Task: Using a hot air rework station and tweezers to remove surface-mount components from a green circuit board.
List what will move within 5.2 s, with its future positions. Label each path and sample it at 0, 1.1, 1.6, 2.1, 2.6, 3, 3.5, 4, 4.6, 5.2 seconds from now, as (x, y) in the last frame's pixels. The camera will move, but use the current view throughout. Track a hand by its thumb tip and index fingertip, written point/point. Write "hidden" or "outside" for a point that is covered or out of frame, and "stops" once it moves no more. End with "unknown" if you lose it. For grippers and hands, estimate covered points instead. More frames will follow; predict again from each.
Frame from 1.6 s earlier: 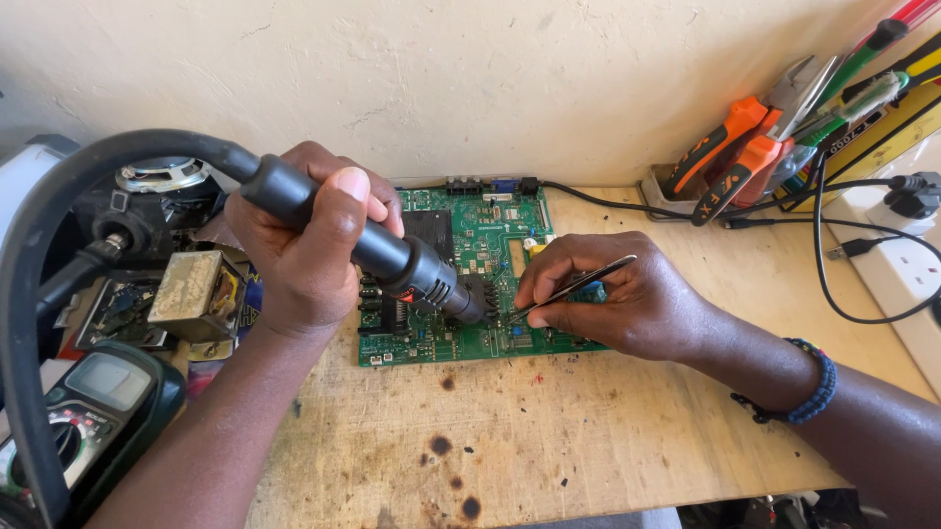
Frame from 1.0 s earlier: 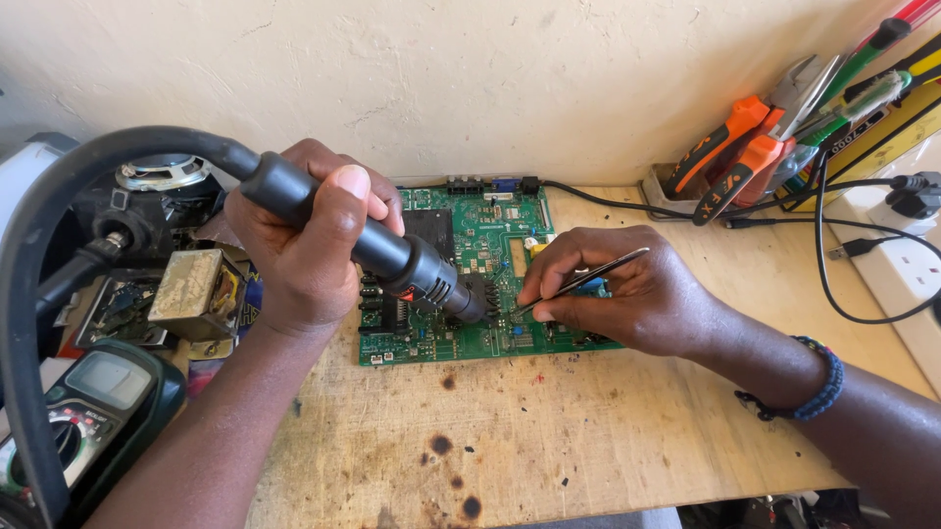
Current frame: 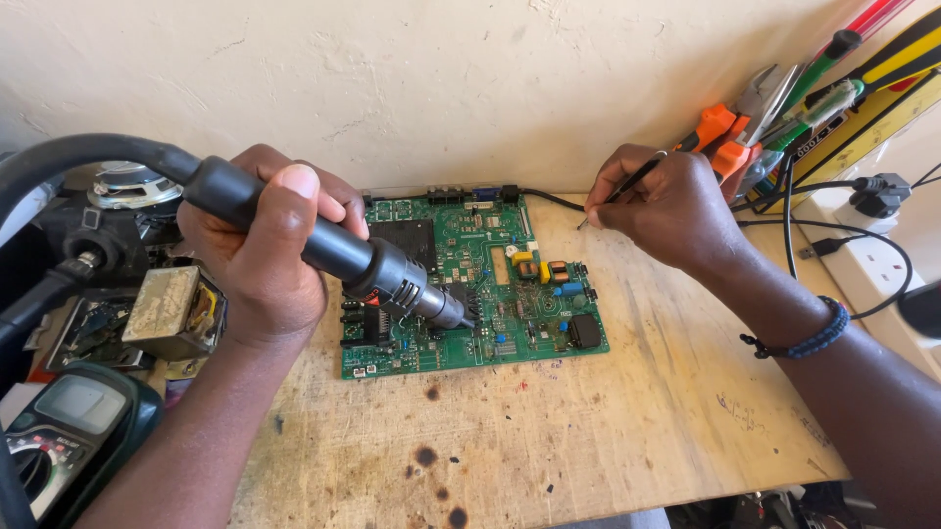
black hot air gun: (332, 248) (309, 241) (306, 238) (311, 238) stops
black metal tweezers: (625, 187) (634, 150) (656, 150) (638, 165) (633, 173) (634, 176) (622, 190) (623, 192) (610, 181) (596, 192)
left hand: (308, 181)/(328, 217) (277, 166)/(303, 212) (275, 161)/(299, 209) (279, 164)/(308, 210) (279, 165)/(305, 209) (279, 162)/(304, 209) (287, 164)/(315, 211) (292, 166)/(313, 210) stops
right hand: (591, 214)/(597, 212) (586, 174)/(612, 178) (593, 167)/(625, 166) (575, 188)/(605, 181) (574, 188)/(595, 182) (577, 190)/(586, 188) (565, 204)/(576, 199) (563, 205)/(574, 203) (564, 210)/(573, 202) (547, 232)/(571, 224)

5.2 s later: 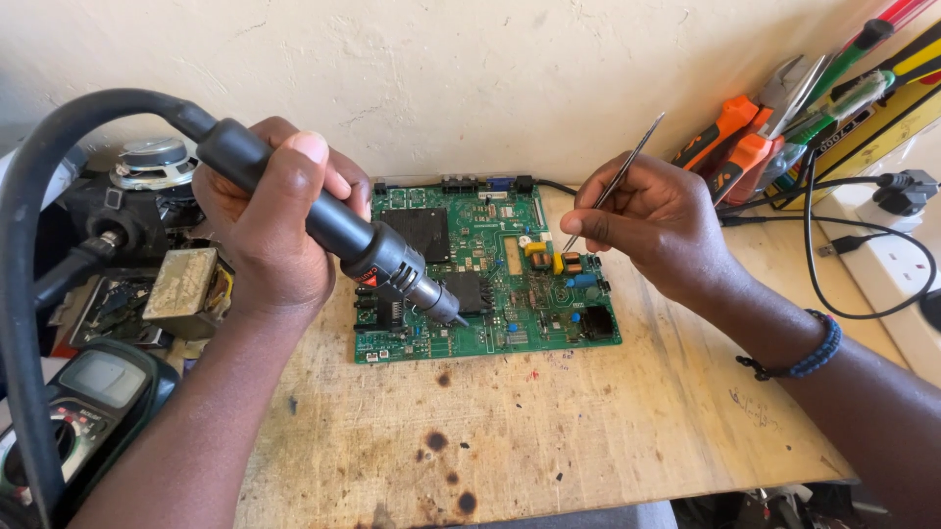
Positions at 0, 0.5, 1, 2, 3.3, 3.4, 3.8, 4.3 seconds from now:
black metal tweezers: (613, 184) (612, 183) (608, 187) (609, 193) (575, 287) (567, 294) (560, 304) (557, 307)
right hand: (562, 223)/(587, 216) (561, 224)/(586, 220) (558, 228)/(579, 226) (561, 234)/(579, 223) (532, 323)/(544, 306) (527, 330)/(543, 313) (524, 334)/(526, 327) (523, 337)/(521, 328)

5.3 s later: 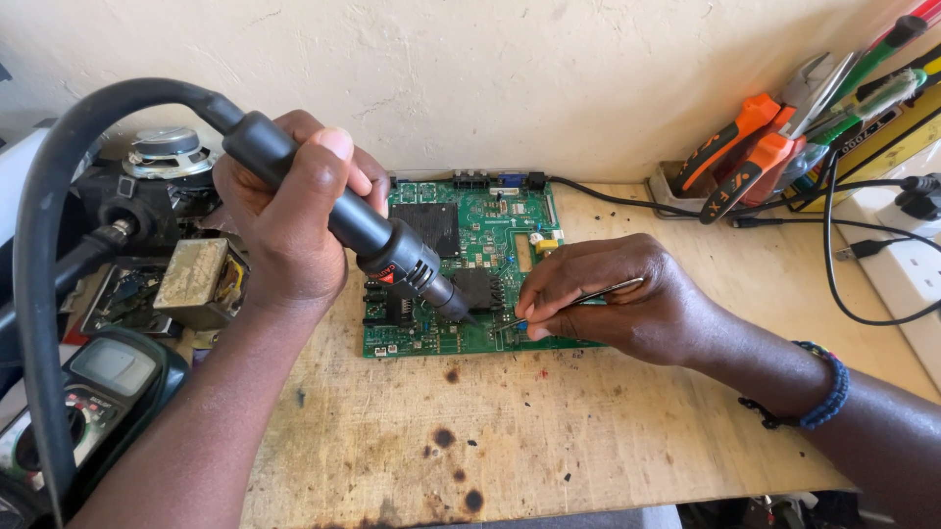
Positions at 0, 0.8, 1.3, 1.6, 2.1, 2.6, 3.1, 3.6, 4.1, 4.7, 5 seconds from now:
black hot air gun: (353, 220) (354, 221) (355, 221) (355, 222) (355, 221) (354, 221) (359, 222) (407, 226) (446, 240) stops
black metal tweezers: (569, 303) (568, 303) (569, 304) (569, 304) (568, 301) (573, 306) (613, 217) (608, 215) (610, 223) (623, 226) (624, 214)
left hand: (341, 146)/(354, 190) (343, 146)/(350, 188) (344, 149)/(354, 190) (343, 147)/(355, 189) (345, 145)/(348, 182) (344, 146)/(350, 181) (347, 148)/(356, 190) (394, 153)/(400, 193) (441, 181)/(444, 219) stops
right hand: (535, 334)/(535, 322) (534, 334)/(535, 326) (535, 334)/(536, 324) (536, 334)/(537, 329) (528, 332)/(530, 322) (539, 332)/(536, 332) (579, 251)/(581, 229) (581, 245)/(578, 234) (577, 257)/(581, 247) (590, 262)/(594, 250) (591, 243)/(601, 233)

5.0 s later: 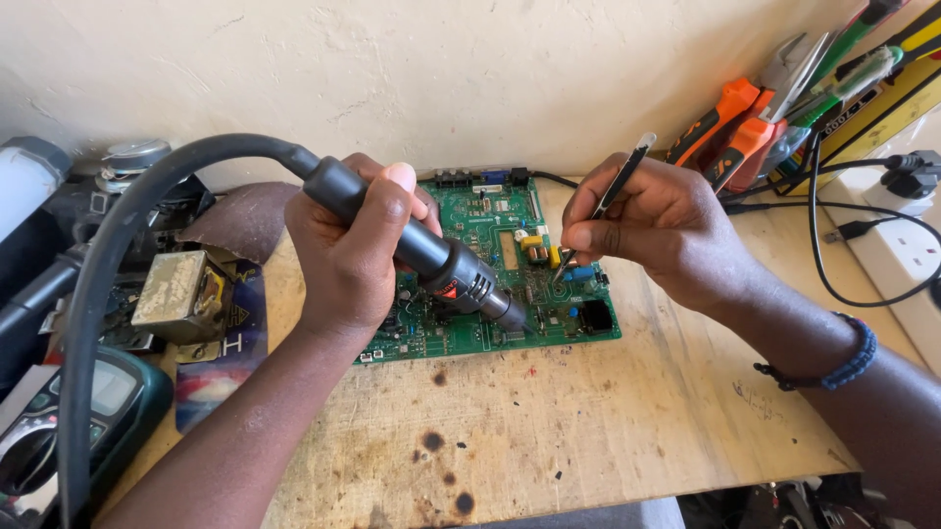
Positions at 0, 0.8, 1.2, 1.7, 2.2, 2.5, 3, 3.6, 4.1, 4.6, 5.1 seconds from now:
black metal tweezers: (603, 207) (600, 214) (598, 216) (607, 221) (579, 197) (584, 200) (595, 222) (605, 282) (601, 291) (594, 296) (593, 297)
right hand: (571, 237)/(580, 227) (569, 245)/(578, 232) (567, 249)/(576, 236) (582, 252)/(583, 235) (612, 203)/(593, 184) (592, 219)/(562, 171) (597, 223)/(582, 226) (572, 304)/(593, 302) (566, 311)/(599, 311) stops

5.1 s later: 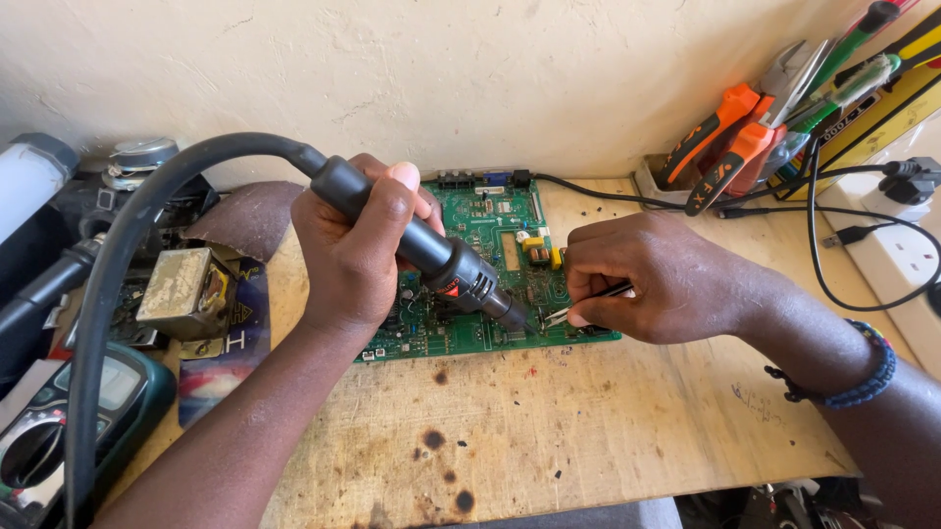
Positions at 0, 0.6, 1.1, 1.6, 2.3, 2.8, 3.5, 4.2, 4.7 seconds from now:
black metal tweezers: (595, 298) (592, 301) (592, 301) (592, 301) (591, 301) (590, 301) (589, 301) (592, 286) (567, 287)
right hand: (569, 315)/(597, 309) (570, 315)/(597, 311) (567, 314)/(597, 311) (567, 314)/(596, 311) (566, 314)/(595, 312) (562, 315)/(595, 311) (561, 314)/(592, 309) (559, 295)/(592, 301) (558, 280)/(547, 274)

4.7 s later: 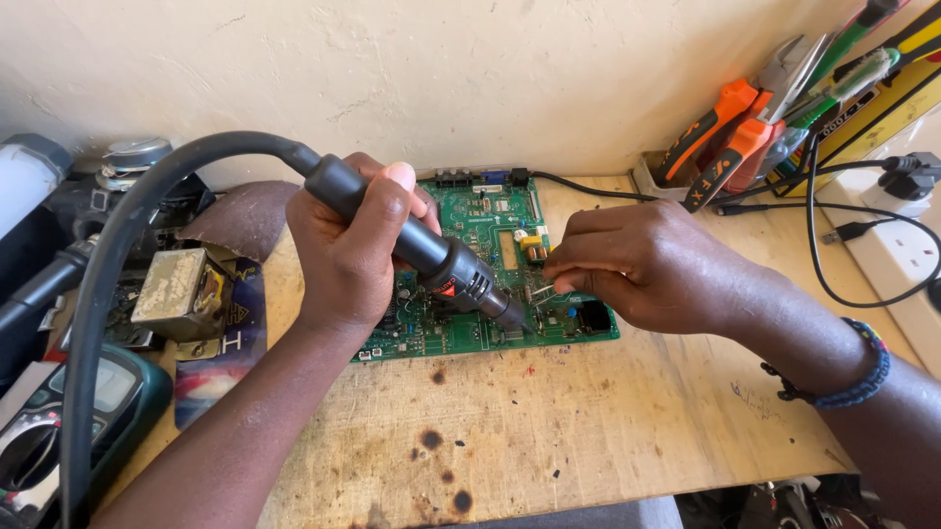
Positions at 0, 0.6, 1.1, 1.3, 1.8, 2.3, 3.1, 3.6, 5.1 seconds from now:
black metal tweezers: (565, 285) (558, 235) (581, 210) (577, 232) (573, 249) (578, 252) (582, 255) (585, 254) (586, 268)
right hand: (555, 278)/(544, 273) (572, 242)/(553, 256) (564, 247)/(548, 243) (558, 276)/(547, 267) (550, 287)/(555, 292) (550, 290)/(560, 302) (554, 293)/(566, 303) (554, 295)/(569, 304) (560, 304)/(562, 308)

